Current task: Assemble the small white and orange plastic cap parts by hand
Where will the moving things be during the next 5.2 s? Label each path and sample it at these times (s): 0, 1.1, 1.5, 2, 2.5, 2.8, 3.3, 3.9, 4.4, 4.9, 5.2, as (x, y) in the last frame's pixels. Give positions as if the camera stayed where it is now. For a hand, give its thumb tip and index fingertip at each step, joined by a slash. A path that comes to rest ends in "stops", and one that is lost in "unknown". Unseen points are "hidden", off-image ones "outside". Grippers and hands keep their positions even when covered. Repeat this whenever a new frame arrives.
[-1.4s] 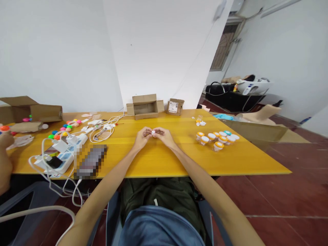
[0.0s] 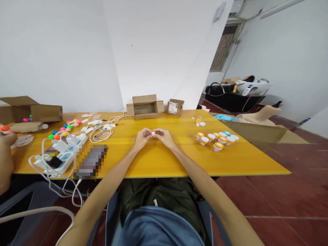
small white plastic insert: (153, 133) (153, 134) (153, 134) (153, 135) (153, 134) (153, 134) (153, 133) (153, 133) (159, 128) (160, 135) (157, 136)
right hand: (150, 135)/(151, 135) (151, 135)/(150, 135) (150, 136)/(150, 136) (150, 136)/(151, 136) (150, 135)/(151, 135) (150, 135)/(150, 134) (150, 134)/(149, 134) (151, 135)/(151, 135) (157, 129)/(156, 129) (158, 136)/(157, 135) (155, 138)/(154, 138)

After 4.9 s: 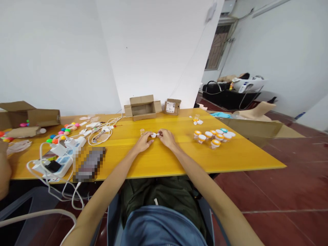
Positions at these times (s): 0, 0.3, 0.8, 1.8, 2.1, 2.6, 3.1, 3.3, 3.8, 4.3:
left hand: (152, 141)/(154, 136) (151, 139)/(152, 137) (152, 139)/(153, 137) (153, 135)/(152, 130) (154, 136)/(152, 131) (155, 138)/(154, 132) (155, 138)/(154, 132) (154, 136)/(152, 130) (151, 136)/(149, 131) (154, 141)/(153, 135)
right hand: (156, 136)/(155, 135) (154, 138)/(152, 138) (154, 139)/(152, 138) (152, 133)/(151, 134) (151, 130)/(151, 135) (150, 128)/(151, 138) (150, 128)/(151, 138) (154, 126)/(156, 136) (152, 139)/(154, 139) (152, 134)/(150, 135)

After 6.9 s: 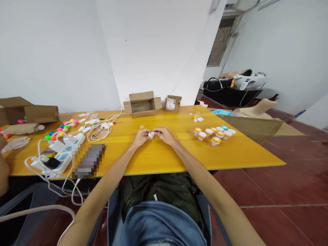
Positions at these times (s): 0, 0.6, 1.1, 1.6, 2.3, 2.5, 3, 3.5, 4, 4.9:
round white plastic cap: (151, 135) (151, 135) (151, 130) (150, 128) (151, 129) stops
left hand: (153, 139)/(152, 133) (154, 139)/(152, 133) (154, 134)/(151, 128) (154, 132)/(151, 126) (153, 134)/(151, 128) (153, 134)/(150, 128) (153, 134)/(150, 127) (155, 134)/(150, 130) stops
right hand: (153, 133)/(148, 134) (152, 133)/(148, 134) (152, 127)/(150, 130) (150, 129)/(151, 129) (150, 126)/(150, 131) (150, 128)/(150, 130) (150, 130)/(151, 129) stops

